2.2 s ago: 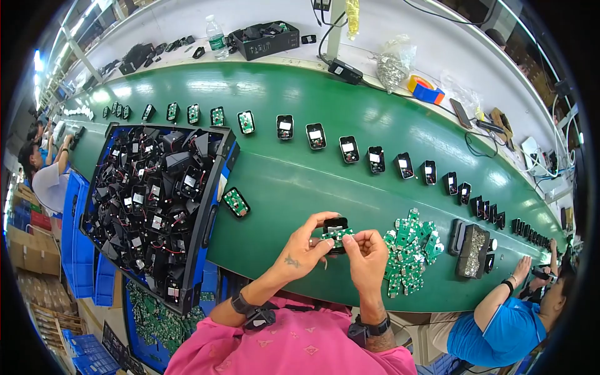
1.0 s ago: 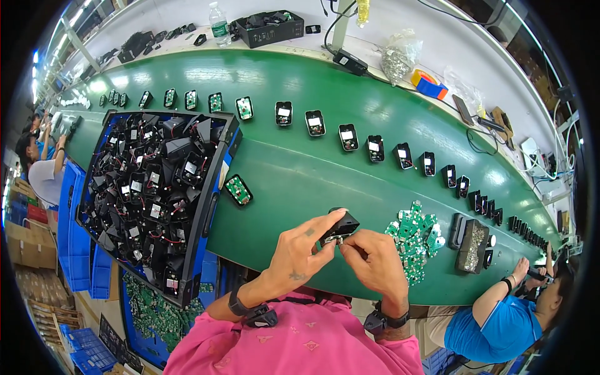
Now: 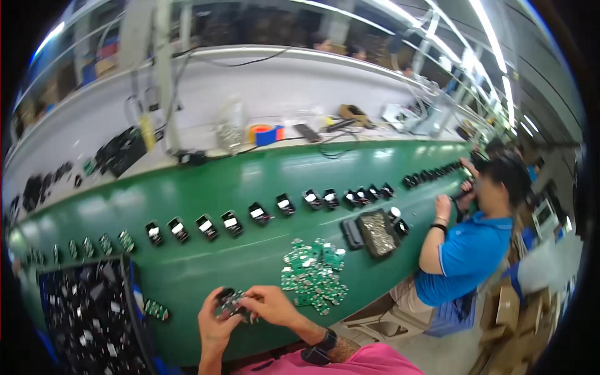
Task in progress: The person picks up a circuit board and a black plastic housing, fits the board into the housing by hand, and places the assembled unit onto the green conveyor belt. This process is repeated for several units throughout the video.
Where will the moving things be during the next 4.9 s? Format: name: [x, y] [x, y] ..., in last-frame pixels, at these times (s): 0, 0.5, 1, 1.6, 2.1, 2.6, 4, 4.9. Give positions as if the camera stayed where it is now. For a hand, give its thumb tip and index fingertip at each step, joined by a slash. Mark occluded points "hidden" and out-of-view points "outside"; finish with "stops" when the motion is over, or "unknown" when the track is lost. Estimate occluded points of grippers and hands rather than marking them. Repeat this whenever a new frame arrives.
black plastic housing: [226, 303] [233, 298] [237, 301] [229, 309] [230, 310] [219, 297] [135, 242] [135, 242]
green circuit board: [234, 306] [240, 304] [238, 308] [230, 308] [230, 309] [219, 295] [134, 241] [134, 241]
black plastic housing: [155, 233] [155, 233] [155, 233] [155, 233] [155, 233] [155, 233] [270, 304] [238, 308]
left hand: [241, 316]/[225, 289] [235, 309]/[222, 285] [232, 313]/[229, 287] [233, 316]/[228, 296] [235, 314]/[230, 294] [219, 298]/[214, 281] [219, 276]/[212, 262] [228, 302]/[242, 297]
right hand: [241, 301]/[242, 301] [237, 302]/[247, 313] [243, 305]/[247, 308] [241, 308]/[251, 309] [239, 306]/[232, 289] [228, 291]/[221, 278] [270, 324]/[269, 286] [301, 240]/[302, 228]

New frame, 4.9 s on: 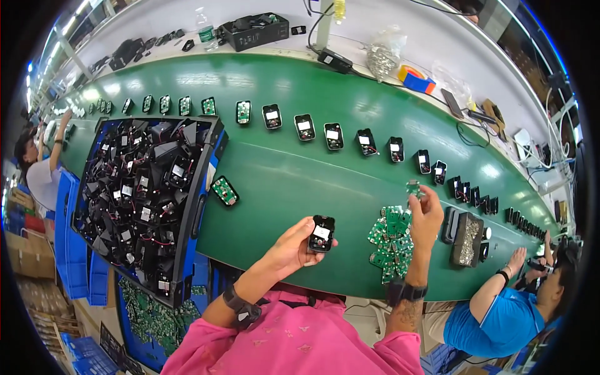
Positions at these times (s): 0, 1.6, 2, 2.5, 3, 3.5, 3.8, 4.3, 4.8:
black plastic housing: [322, 233] [318, 224] [313, 221] [328, 229] [335, 238] [313, 216] [315, 222] stops
green circuit board: [413, 189] [327, 233] [321, 232] [334, 238] [338, 245] [320, 228] [322, 233] [333, 232] [323, 238]
left hand: [311, 220]/[326, 223] [321, 235]/[320, 209] [319, 233]/[315, 205] [323, 248]/[322, 208] [325, 259]/[335, 220] [314, 235]/[315, 201] [313, 245]/[317, 200] [319, 240]/[320, 202] [312, 229]/[314, 202]
right hand: [412, 202]/[419, 191] [326, 235]/[318, 231] [324, 232]/[313, 233] [341, 250]/[343, 251] [340, 259]/[343, 259] [325, 235]/[327, 236] [330, 235]/[329, 238] [339, 230]/[333, 245] [328, 234]/[327, 239]

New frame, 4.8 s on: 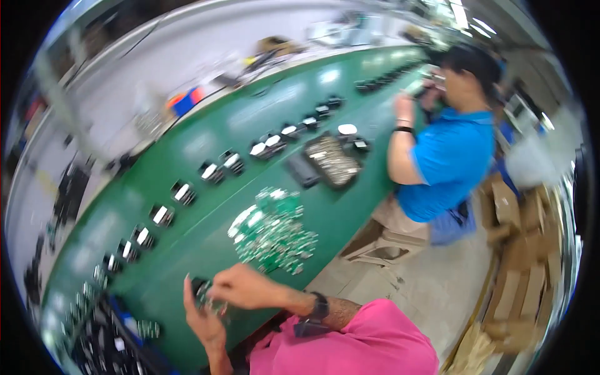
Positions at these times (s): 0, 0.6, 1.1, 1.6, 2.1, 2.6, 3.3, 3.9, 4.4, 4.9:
black plastic housing: [202, 291] [208, 298] [210, 296] [140, 307] [140, 353] [146, 355] [121, 245] [102, 265] stops
green circuit board: [212, 299] [210, 298] [211, 295] [141, 306] [140, 352] [146, 354] [121, 244] [102, 264] stops
black plastic housing: [112, 263] [112, 263] [112, 263] [112, 263] [112, 263] [113, 257] [131, 281] [151, 304] stops
black plastic housing: [143, 237] [143, 237] [143, 237] [143, 237] [143, 237] [143, 237] [143, 237] [153, 243] [219, 273] [228, 281]
green circuit board: hidden hidden hidden hidden hidden hidden hidden hidden [271, 236] [242, 271]
left hand: [209, 296]/[191, 278] [218, 298]/[209, 280] [219, 295]/[212, 278] [149, 306]/[141, 292] [142, 352]/[131, 338] [149, 355]/[137, 341] [125, 249]/[108, 240] [167, 253]/[143, 234] [235, 281]/[205, 260] [247, 288]/[228, 267]
right hand: [213, 293]/[222, 292] [222, 289]/[232, 286] [222, 288]/[213, 273] [168, 278]/[154, 260] [138, 250]/[111, 236] [130, 261]/[116, 242] [238, 269]/[223, 240] [265, 235]/[265, 215] [268, 230]/[265, 224] [245, 263]/[251, 264]

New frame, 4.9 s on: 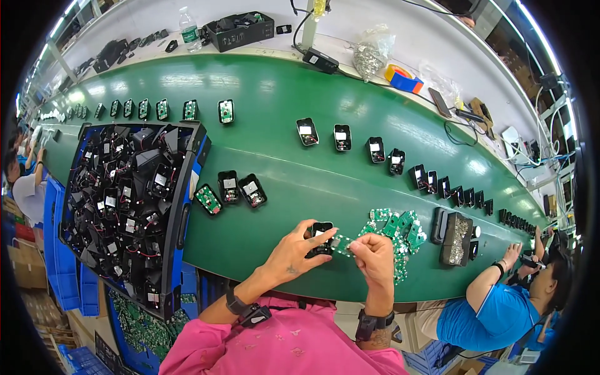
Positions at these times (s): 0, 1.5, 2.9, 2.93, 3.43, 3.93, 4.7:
green circuit board: [342, 245] [325, 241] [318, 243] [321, 244] [323, 248] [321, 257] [325, 249]
left hand: [328, 259]/[336, 231] [322, 247]/[322, 211] [312, 247]/[313, 216] [311, 246]/[313, 219] [316, 251]/[312, 215] [312, 248]/[313, 226] [311, 254]/[323, 225]
right hand: [352, 242]/[354, 247] [334, 247]/[334, 244] [331, 245]/[332, 246] [332, 244]/[333, 245] [319, 251]/[320, 253] [315, 250]/[316, 260] [326, 242]/[334, 249]

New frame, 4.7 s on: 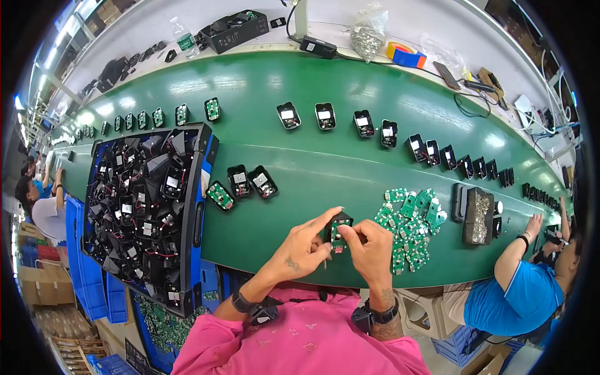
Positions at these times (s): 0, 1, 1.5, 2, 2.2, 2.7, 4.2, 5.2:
black plastic housing: [338, 228] [334, 217] [324, 183] [245, 107] [231, 108] stops
green circuit board: [339, 234] [334, 218] [324, 183] [245, 106] [231, 107] stops
black plastic housing: [288, 115] [288, 115] [288, 115] [288, 115] [284, 112] [325, 157] [359, 211] [352, 217]
green circuit board: hidden hidden hidden hidden hidden [393, 184] [350, 218] [351, 232]
left hand: [327, 241]/[338, 211] [327, 215]/[334, 200] [305, 178]/[311, 164] [244, 112]/[235, 96] [275, 129]/[268, 98] [330, 176]/[314, 138] [348, 225]/[352, 196] [341, 240]/[354, 204]
right hand: [342, 228]/[351, 234] [340, 214]/[341, 196] [328, 209]/[330, 191] [373, 227]/[378, 214] [401, 206]/[405, 188] [399, 196]/[403, 189] [356, 224]/[352, 218] [359, 240]/[362, 242]

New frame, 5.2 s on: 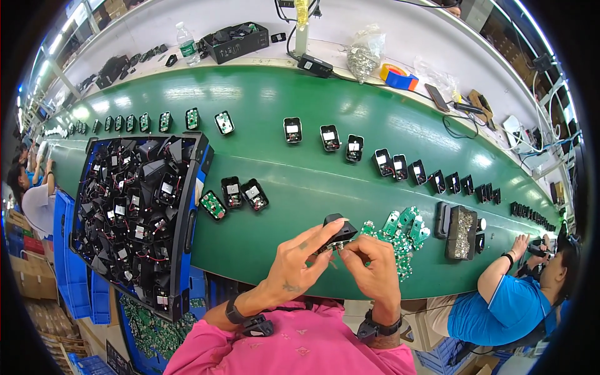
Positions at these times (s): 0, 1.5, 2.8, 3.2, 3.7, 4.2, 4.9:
black plastic housing: [340, 231] [335, 240] [326, 240] [322, 236] [269, 160] [244, 121] [244, 121]
green circuit board: [337, 245] [330, 257] [326, 240] [322, 237] [269, 160] [244, 120] [244, 120]
black plastic housing: [292, 130] [292, 130] [292, 130] [292, 130] [292, 130] [292, 130] [315, 190]
left hand: [328, 252]/[341, 219] [324, 249]/[328, 220] [319, 244]/[324, 225] [315, 239]/[319, 222] [266, 163]/[270, 147] [262, 147]/[261, 110] [323, 205]/[309, 169]
right hand: [345, 253]/[348, 254] [332, 254]/[335, 265] [333, 239]/[333, 219] [328, 234]/[327, 215] [297, 217]/[302, 198] [365, 242]/[377, 221] [363, 219]/[367, 206]

